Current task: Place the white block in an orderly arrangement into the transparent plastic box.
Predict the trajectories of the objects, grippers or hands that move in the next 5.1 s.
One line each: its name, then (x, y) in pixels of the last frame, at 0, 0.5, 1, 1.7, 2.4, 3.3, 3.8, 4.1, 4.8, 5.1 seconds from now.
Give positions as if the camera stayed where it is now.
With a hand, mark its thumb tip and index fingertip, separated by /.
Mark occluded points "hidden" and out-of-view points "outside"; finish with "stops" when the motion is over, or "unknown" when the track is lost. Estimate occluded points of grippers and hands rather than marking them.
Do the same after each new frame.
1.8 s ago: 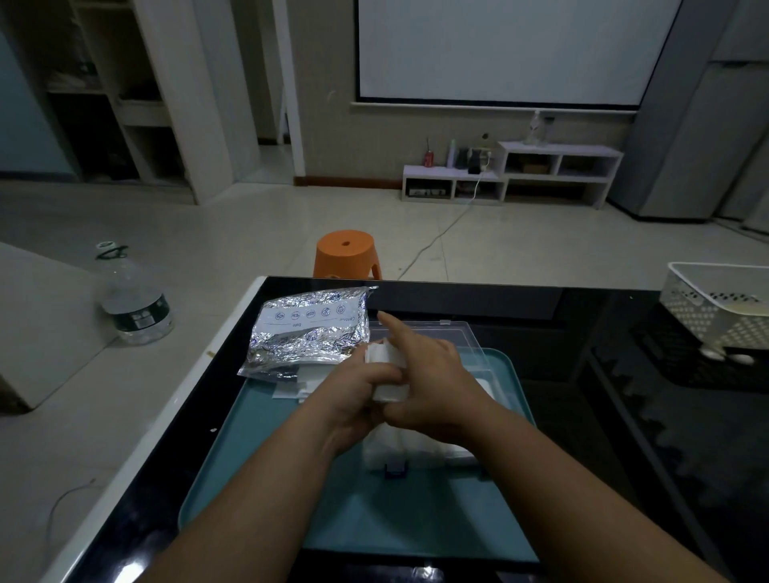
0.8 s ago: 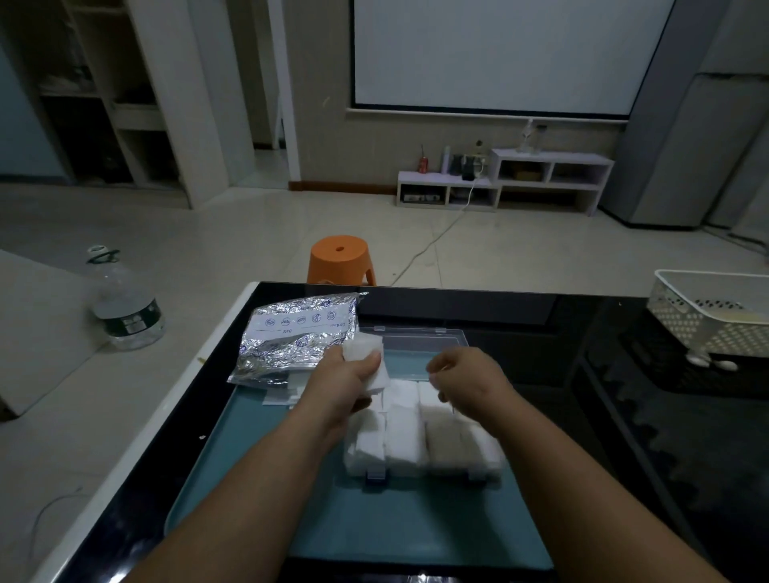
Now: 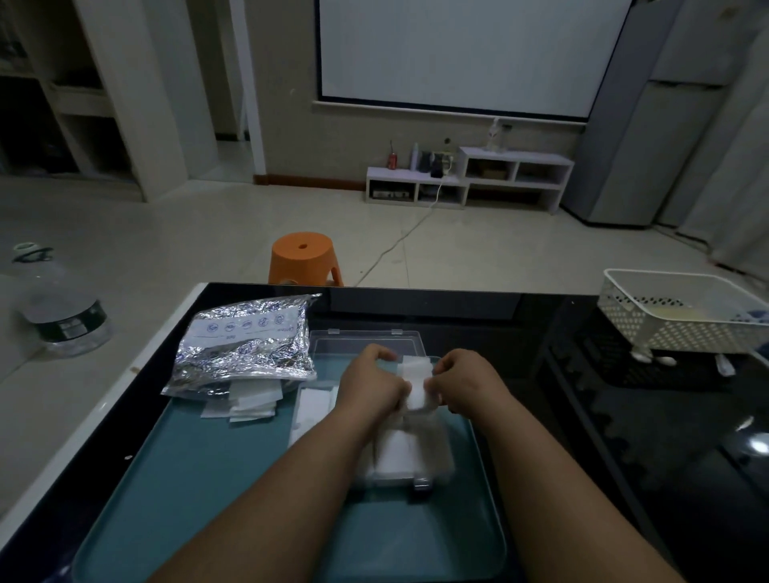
stack of white cotton pads: (417, 383) (418, 399) (419, 407) (421, 407) (416, 396) stops
silver foil bag: (244, 345) (244, 345) (244, 345) (244, 345) (244, 345) (244, 343) (238, 344) (232, 350) (244, 318) (246, 322)
left hand: (408, 389)/(401, 360) (404, 387)/(401, 379) (409, 406)/(408, 384) (410, 403)/(406, 394) (361, 373)/(359, 355) (215, 379)/(206, 363) (180, 376)/(157, 361) (172, 410)/(177, 394) (167, 372)/(160, 362) (174, 366)/(177, 354)
right hand: (426, 384)/(429, 377) (434, 391)/(433, 378) (436, 402)/(431, 399) (436, 398)/(432, 400) (398, 373)/(394, 362) (298, 382)/(294, 359) (288, 371)/(285, 379) (303, 385)/(288, 377) (297, 360)/(310, 339) (305, 367)/(302, 339)

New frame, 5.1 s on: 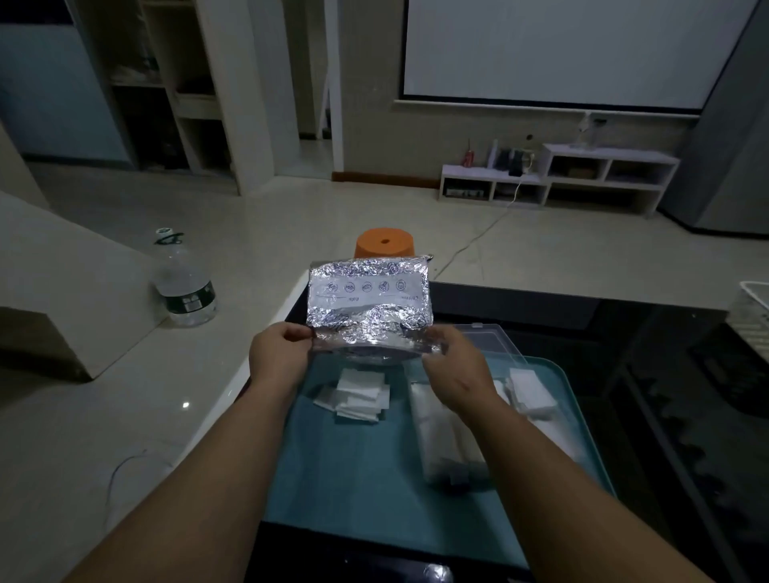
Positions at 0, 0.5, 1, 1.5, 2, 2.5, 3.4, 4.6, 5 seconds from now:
silver foil bag: (370, 308) (359, 326) stops
loose bunch of white cotton pads: (358, 396) (358, 396) (358, 396) (377, 413) (377, 414) (375, 415) (373, 389) (420, 357) (425, 343)
left hand: (309, 341)/(314, 331) (315, 357)/(312, 332) (346, 357)/(327, 379) (375, 391)/(345, 383) (376, 387)/(349, 389) (378, 421)/(363, 396) (389, 390)/(382, 384) (423, 343)/(421, 342) (415, 341)/(418, 342)
right hand: (429, 353)/(423, 327) (416, 364)/(414, 328) (410, 372)/(396, 367) (409, 369)/(401, 364) (415, 366)/(409, 359) (418, 363)/(414, 353) (445, 370)/(438, 362) (465, 368)/(464, 354) (482, 334)/(483, 329)

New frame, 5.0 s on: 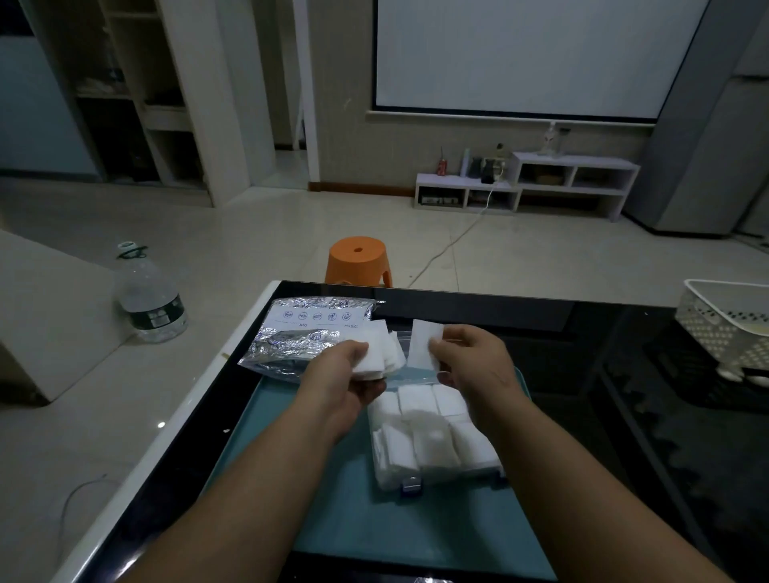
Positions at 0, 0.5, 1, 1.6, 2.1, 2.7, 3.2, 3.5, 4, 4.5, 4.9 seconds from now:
loose bunch of white cotton pads: (376, 350) (392, 353) (398, 354) (405, 358) (408, 358) (405, 361) (392, 363) (404, 356) (398, 356) (400, 369) (400, 367)
left hand: (368, 348)/(372, 349) (384, 352)/(382, 344) (395, 349)/(406, 349) (393, 357)/(404, 351) (389, 357)/(398, 351) (397, 359)/(388, 346) (390, 365)/(390, 354) (394, 363)/(395, 352) (385, 359)/(384, 346) (385, 358)/(387, 352) (378, 349)/(388, 350)
right hand: (431, 338)/(431, 334) (418, 340)/(419, 337) (410, 349)/(413, 354) (418, 350)/(418, 348) (411, 349)/(418, 351) (420, 354)/(417, 362) (447, 340)/(440, 345) (427, 346)/(419, 347) (435, 346)/(422, 346) (415, 360)/(405, 359) (424, 357)/(411, 357)

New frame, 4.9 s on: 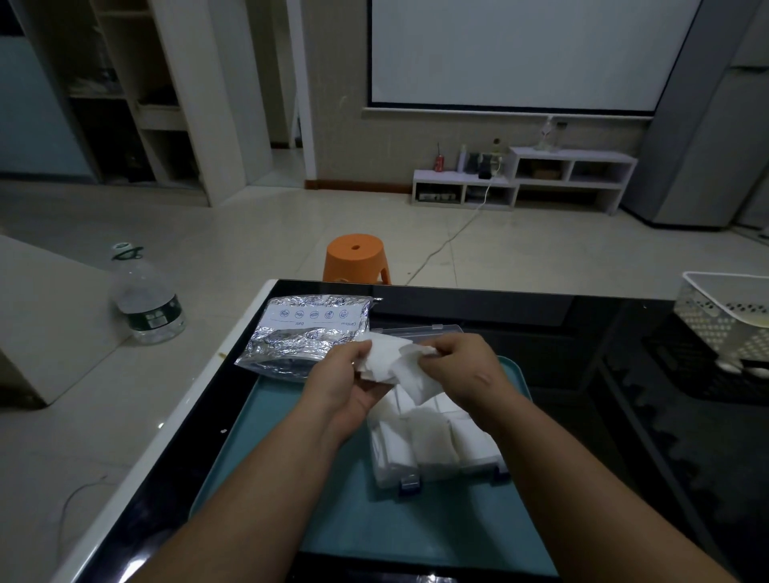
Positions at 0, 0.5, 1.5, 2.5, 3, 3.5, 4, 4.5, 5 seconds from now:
loose bunch of white cotton pads: (398, 364) (399, 368) (411, 362) (407, 368) (407, 372) (401, 361) (389, 350) (379, 356) (392, 358)
left hand: (375, 347)/(385, 347) (379, 354)/(384, 351) (392, 365)/(397, 360) (398, 371)/(397, 357) (397, 376)/(399, 358) (390, 362)/(397, 352) (382, 324)/(398, 330) (400, 345)/(404, 336) (384, 333)/(395, 339)
right hand: (422, 354)/(408, 354) (417, 359)/(407, 358) (419, 344)/(423, 337) (456, 323)/(453, 326) (413, 366)/(423, 344) (410, 363)/(419, 340) (399, 355)/(401, 355) (400, 352)/(393, 355) (388, 358)/(393, 364)

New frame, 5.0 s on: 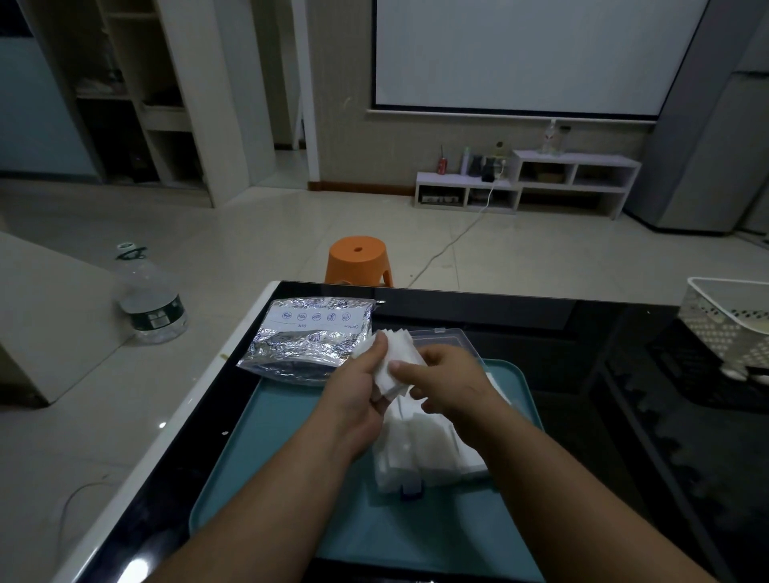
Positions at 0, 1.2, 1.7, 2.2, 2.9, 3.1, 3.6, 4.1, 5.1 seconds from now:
transparent plastic box: (437, 427) (437, 427) (437, 427) (437, 427) (441, 425) (438, 425) (421, 424) stops
loose bunch of white cotton pads: (394, 362) (393, 368) (388, 363) (388, 376) (381, 385) (380, 388) (373, 361) (394, 364) (398, 367)
left hand: (387, 337)/(398, 343) (412, 362)/(420, 352) (391, 338)/(409, 345) (397, 339)/(412, 345) (392, 392)/(395, 373) (394, 394)/(383, 372) (386, 347)/(375, 341) (395, 339)/(406, 342) (383, 356)/(391, 356)
right hand: (390, 362)/(395, 368) (382, 400)/(406, 300) (386, 398)/(403, 338) (389, 410)/(396, 360) (466, 382)/(456, 357) (488, 409)/(475, 386) (436, 356)/(435, 346) (401, 364)/(409, 363) (478, 401)/(476, 399)

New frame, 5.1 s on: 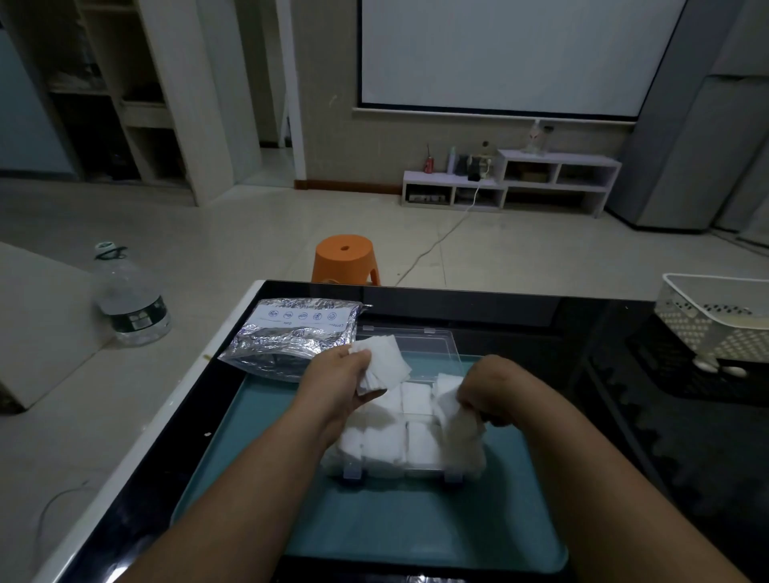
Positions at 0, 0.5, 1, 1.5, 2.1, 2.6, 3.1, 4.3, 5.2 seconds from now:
loose bunch of white cotton pads: (382, 364) (385, 368) (391, 374) (417, 389) (422, 431) (423, 439) stops
left hand: (367, 354)/(375, 354) (371, 358)/(378, 358) (380, 365)/(386, 362) (404, 385)/(389, 367) (424, 431)/(412, 414) (419, 431)/(417, 413) (412, 415)/(413, 407) (418, 443)/(404, 430) (373, 376)/(371, 361)
right hand: (461, 397)/(460, 395) (471, 432)/(479, 418) (437, 387)/(441, 387) (436, 375)/(436, 373) (441, 428)/(438, 417) (445, 440)/(437, 431) (440, 432)/(432, 424) (440, 440)/(435, 428) (460, 384)/(453, 373)

